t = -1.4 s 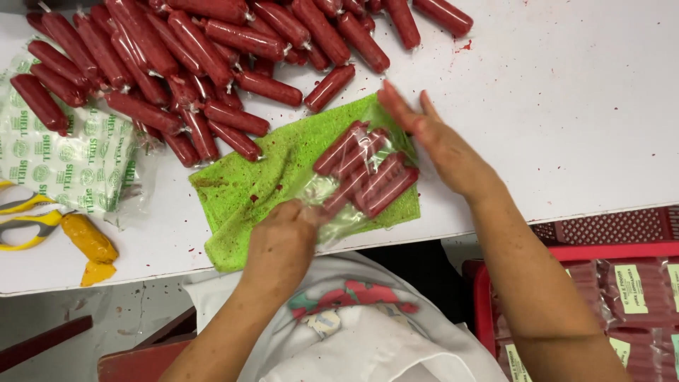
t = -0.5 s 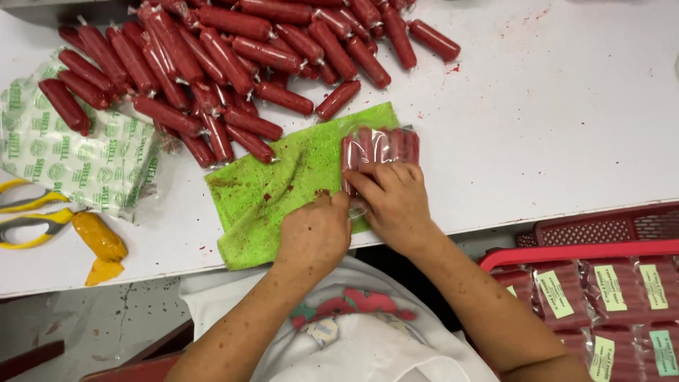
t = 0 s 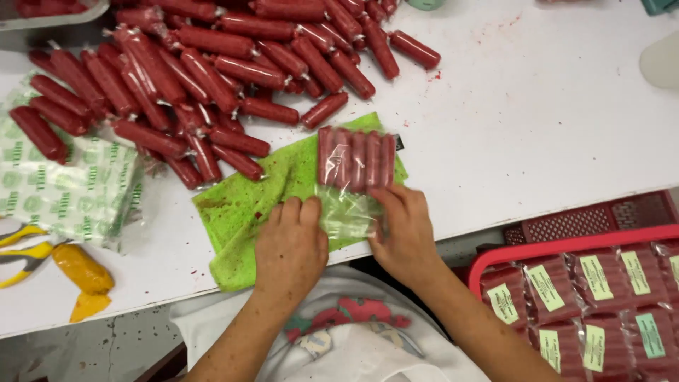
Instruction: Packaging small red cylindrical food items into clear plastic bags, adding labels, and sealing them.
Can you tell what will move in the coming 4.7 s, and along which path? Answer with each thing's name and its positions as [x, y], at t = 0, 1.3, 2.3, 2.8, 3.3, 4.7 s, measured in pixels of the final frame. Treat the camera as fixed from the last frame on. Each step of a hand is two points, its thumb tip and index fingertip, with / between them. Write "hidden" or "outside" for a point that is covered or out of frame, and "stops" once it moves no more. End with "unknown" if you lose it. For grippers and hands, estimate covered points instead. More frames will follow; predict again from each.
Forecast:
clear plastic bag of red sausages: [354, 175] [365, 194] [377, 199] [377, 199] [390, 194] [371, 219]
pale green paper label: hidden hidden outside [352, 183] [376, 189] hidden
left hand: [318, 231]/[314, 204] [293, 206]/[270, 156] [234, 170]/[235, 156] [340, 189]/[334, 181] [366, 192]/[363, 190] [367, 215]/[319, 165]
right hand: [375, 219]/[371, 190] [368, 218]/[385, 149] outside [417, 209]/[431, 134] [404, 239]/[400, 145] [410, 205]/[419, 140]

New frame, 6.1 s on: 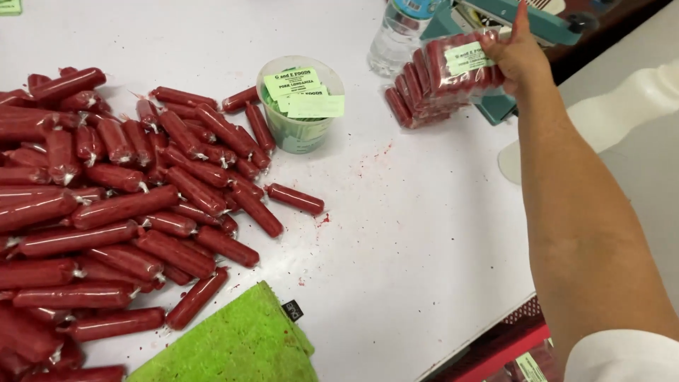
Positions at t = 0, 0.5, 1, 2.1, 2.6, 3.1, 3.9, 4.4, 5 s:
clear plastic bag: hidden hidden hidden hidden hidden outside [314, 364] [334, 332] [322, 349]
red wrapped sausage: [197, 298] [197, 298] [197, 298] [197, 298] [197, 298] [197, 298] [233, 340] outside outside
right hand: [481, 38]/[524, 2] [473, 34]/[489, 14] [376, 288]/[378, 253] outside outside outside outside outside outside

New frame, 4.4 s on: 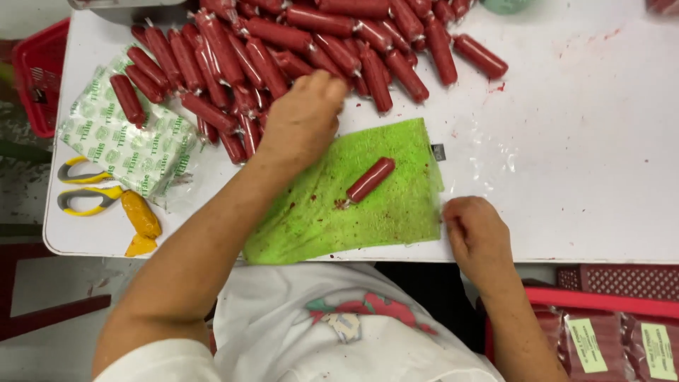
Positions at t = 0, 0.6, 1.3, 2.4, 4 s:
clear plastic bag: [472, 170] [457, 176] [456, 183] [397, 167] [342, 174]
red wrapped sausage: [370, 179] [370, 179] [370, 179] [359, 231] [359, 191]
red wrapped sausage: [314, 99] [314, 99] [314, 99] [346, 222] [350, 174]
red wrapped sausage: [290, 132] [300, 139] [350, 171] [332, 216] [348, 151]
left hand: [334, 115]/[335, 104] [285, 154]/[300, 140] [311, 161]/[291, 133] [349, 245]/[358, 195] [327, 150]/[338, 146]
right hand: [444, 217]/[445, 218] [458, 228]/[433, 211] [447, 224]/[426, 212] [370, 217]/[361, 168] [338, 237]/[312, 221]

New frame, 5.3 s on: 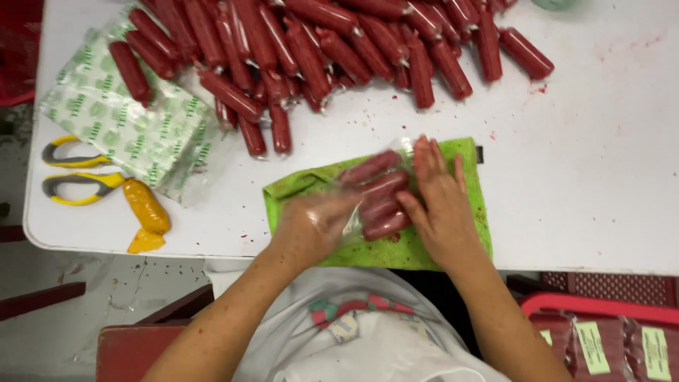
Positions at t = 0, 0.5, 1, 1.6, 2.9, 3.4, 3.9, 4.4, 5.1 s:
clear plastic bag: [366, 196] [359, 196] [361, 196] [371, 197] [405, 187] [385, 209] [400, 190] [400, 190] [397, 200]
pale green paper label: hidden hidden hidden hidden hidden outside outside [484, 100] [362, 209]
red wrapped sausage: [230, 95] [264, 160] [298, 225] hidden hidden hidden hidden hidden hidden
left hand: [357, 207]/[367, 186] [250, 118]/[249, 114] [292, 240]/[284, 223] [346, 219]/[356, 205] [401, 208]/[402, 197] [358, 242]/[368, 233] [293, 208]/[285, 190] [394, 193]/[375, 141] [347, 212]/[345, 209]
right hand: [395, 197]/[404, 148] [397, 200]/[400, 155] [399, 199]/[411, 151] [399, 194]/[365, 156] [398, 257]/[395, 253] [402, 188]/[388, 156] outside [494, 121]/[499, 109] [416, 265]/[429, 153]

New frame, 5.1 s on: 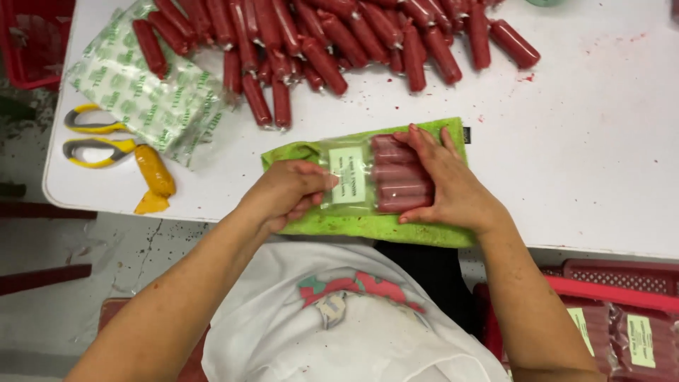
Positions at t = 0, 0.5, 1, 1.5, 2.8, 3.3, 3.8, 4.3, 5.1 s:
clear plastic bag: [382, 173] [389, 174] [382, 171] [383, 176] [429, 176] [602, 122] outside outside outside
pale green paper label: [347, 175] [397, 172] [408, 166] [401, 173] hidden [605, 120] outside hidden hidden
left hand: [334, 181]/[333, 180] [377, 178]/[376, 180] [336, 166]/[354, 174] [337, 205]/[329, 186] [400, 194]/[418, 165] [368, 195]/[371, 149] [372, 194]/[380, 176] [192, 165]/[163, 151] [204, 205]/[174, 122]
right hand: [395, 229]/[407, 122] [401, 228]/[409, 125] [395, 224]/[391, 139] [376, 140]/[372, 117] [437, 200]/[482, 122] [634, 117]/outside [662, 78]/outside [545, 154]/[548, 134] [222, 166]/[213, 164]

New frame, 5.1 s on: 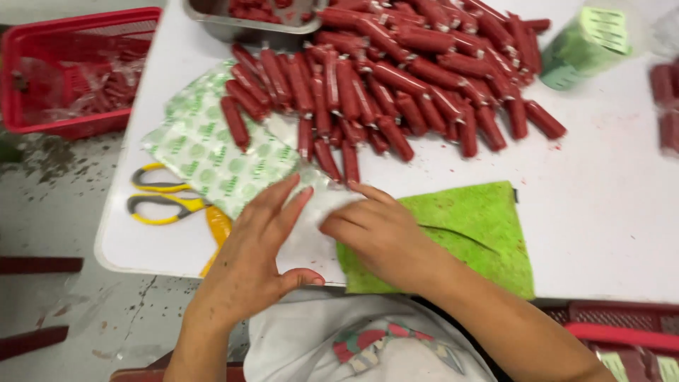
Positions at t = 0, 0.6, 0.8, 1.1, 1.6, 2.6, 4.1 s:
clear plastic bag: [318, 212] [510, 243] [505, 236] [514, 230] [524, 230] [530, 216] [521, 215]
red wrapped sausage: [395, 138] [395, 138] [400, 130] [449, 191] [474, 223] [474, 223] [472, 215]
red wrapped sausage: hidden [415, 113] [415, 113] [415, 113] [418, 112] [410, 219] [450, 209]
red wrapped sausage: hidden hidden hidden hidden hidden [417, 194] [452, 207]
left hand: [323, 270]/[308, 192] [481, 197]/[458, 175] [434, 160]/[441, 155] [440, 210]/[443, 206] [433, 130]/[431, 95] [406, 181]/[413, 168] [448, 234]/[456, 219]
right hand: [342, 231]/[329, 228] [541, 210]/[588, 173] [528, 249]/[527, 231] [489, 258]/[488, 255] [508, 262]/[494, 248] [518, 259]/[509, 241] [513, 264]/[493, 240]

